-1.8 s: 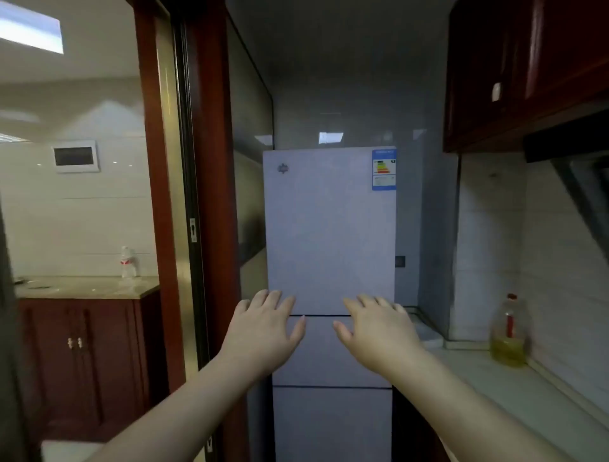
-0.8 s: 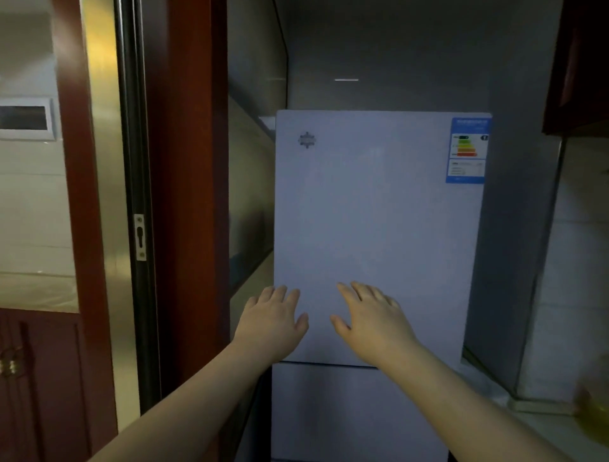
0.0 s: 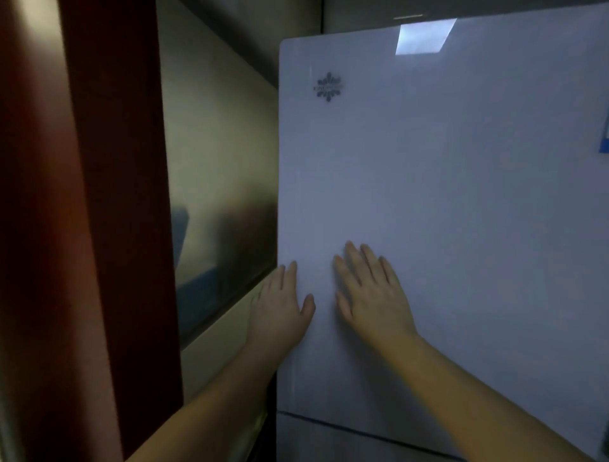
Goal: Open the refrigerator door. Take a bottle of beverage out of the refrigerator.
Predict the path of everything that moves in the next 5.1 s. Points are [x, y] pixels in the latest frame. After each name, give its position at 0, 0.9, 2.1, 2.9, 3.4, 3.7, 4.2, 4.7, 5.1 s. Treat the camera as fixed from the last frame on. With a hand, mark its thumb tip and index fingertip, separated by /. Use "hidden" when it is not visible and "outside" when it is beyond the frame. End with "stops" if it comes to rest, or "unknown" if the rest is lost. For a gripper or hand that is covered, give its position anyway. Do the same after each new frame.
white upper refrigerator door: [447, 243] [442, 241] [521, 338] outside outside outside outside outside outside
left hand: [311, 291]/[289, 257] [318, 290]/[292, 275] outside unknown
right hand: [343, 293]/[346, 262] [351, 314]/[344, 260] outside/[311, 394] unknown

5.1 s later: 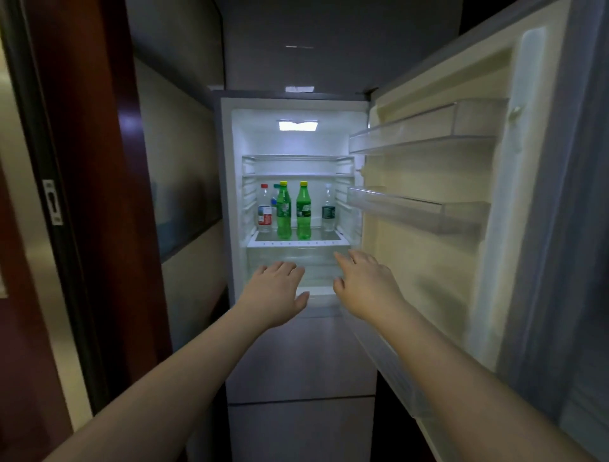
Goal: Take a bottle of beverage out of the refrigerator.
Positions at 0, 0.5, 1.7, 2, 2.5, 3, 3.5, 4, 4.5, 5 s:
left hand: [308, 288]/[304, 261] [265, 271]/[259, 252] [277, 234]/[272, 225] [277, 230]/[273, 220] [279, 226]/[273, 216] [278, 228]/[270, 221] [274, 226]/[273, 228] [274, 221]/[278, 224] [271, 218]/[280, 228] [271, 219]/[281, 229]
right hand: [337, 272]/[336, 248] [287, 257]/[291, 239] [285, 227]/[286, 217] [282, 220]/[283, 209] [276, 205]/[287, 193] [276, 199]/[290, 189] [273, 204]/[285, 197] [269, 204]/[281, 199] [272, 205]/[285, 197] [272, 205]/[286, 201]

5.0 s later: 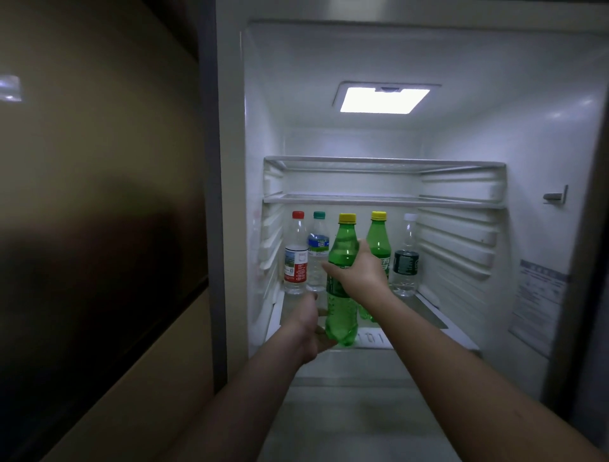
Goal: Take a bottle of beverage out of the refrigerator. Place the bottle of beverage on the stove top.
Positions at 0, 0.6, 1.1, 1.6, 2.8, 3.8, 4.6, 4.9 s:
green soda bottle with yellow cap: [343, 280] [373, 297] [423, 361] outside hidden hidden hidden hidden
left hand: [319, 291]/[338, 311] [360, 322]/[367, 340] [405, 401]/[431, 431] outside unknown
right hand: [322, 261]/[347, 250] [349, 277]/[379, 257] [396, 336]/[429, 301] outside/[516, 388] unknown

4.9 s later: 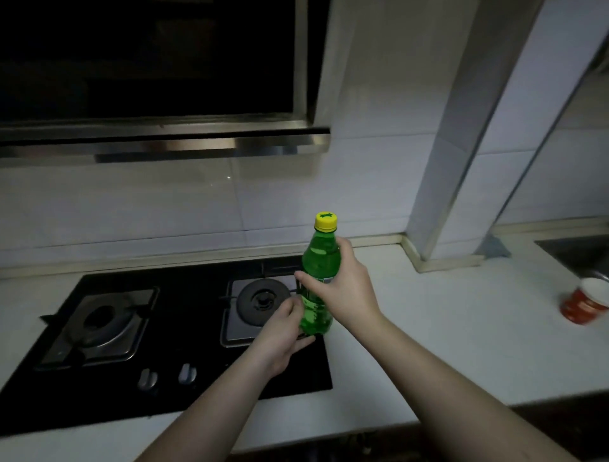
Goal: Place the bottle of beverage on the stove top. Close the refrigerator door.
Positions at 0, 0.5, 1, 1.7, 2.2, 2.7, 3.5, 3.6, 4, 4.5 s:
green soda bottle with yellow cap: [320, 274] [365, 285] [371, 299] [365, 310] [365, 312] [367, 314] [367, 314] [367, 314] [367, 314] hidden
left hand: [303, 297]/[313, 297] [367, 299]/[372, 302] [358, 305]/[368, 311] [353, 316]/[365, 315] [352, 311]/[360, 315] [368, 339]/[345, 325] [249, 460]/[217, 443] outside outside unknown
right hand: [296, 275]/[322, 241] [350, 282]/[371, 256] [363, 298]/[375, 275] [359, 309]/[369, 287] [362, 320]/[375, 289] [379, 345]/[374, 329] [272, 450]/[270, 428] outside/[242, 447] outside outside

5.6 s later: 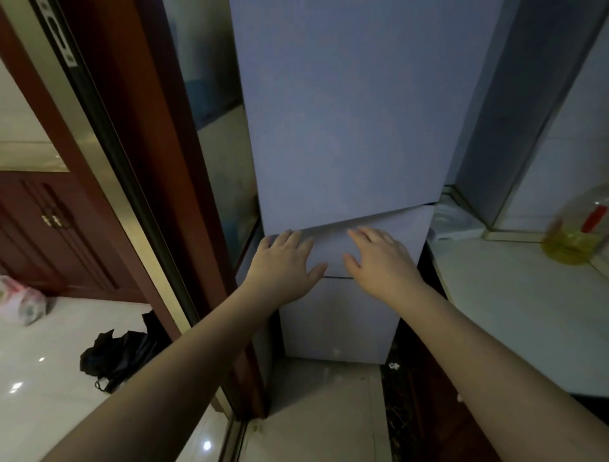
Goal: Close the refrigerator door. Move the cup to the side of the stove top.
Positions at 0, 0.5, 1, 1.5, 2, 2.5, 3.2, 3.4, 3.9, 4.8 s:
white upper refrigerator door: [357, 107] [357, 107] [347, 58] [355, 51] [361, 48] [349, 58] [349, 58] [349, 58] [349, 58] hidden
left hand: [325, 260]/[311, 233] [288, 175]/[287, 154] [291, 156]/[290, 123] [290, 148]/[287, 117] [303, 140]/[297, 119] [298, 131]/[292, 110] [296, 177]/[292, 157] [317, 198]/[315, 177] [436, 265]/[435, 236] outside
right hand: [345, 251]/[352, 225] [306, 168]/[316, 146] [315, 137]/[326, 107] [313, 131]/[319, 102] [312, 126]/[319, 100] [309, 124]/[317, 99] [320, 184]/[329, 164] [340, 204]/[352, 182] [459, 274]/[475, 246] outside

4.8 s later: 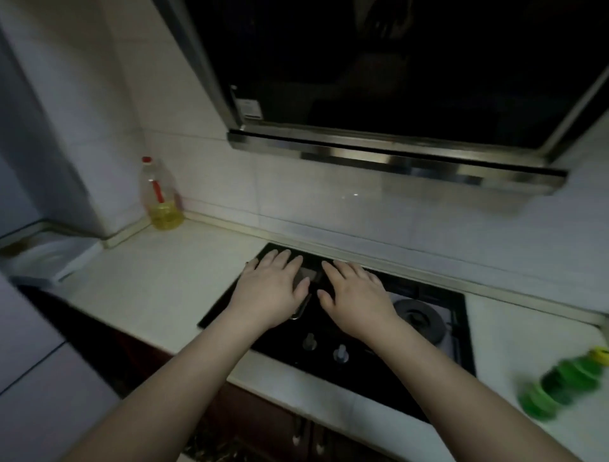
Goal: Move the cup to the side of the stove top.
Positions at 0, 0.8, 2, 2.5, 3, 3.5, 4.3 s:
left hand: [308, 275]/[301, 248] [580, 378]/[581, 339] outside outside outside outside outside
right hand: [318, 286]/[325, 255] [585, 403]/outside outside outside outside outside outside

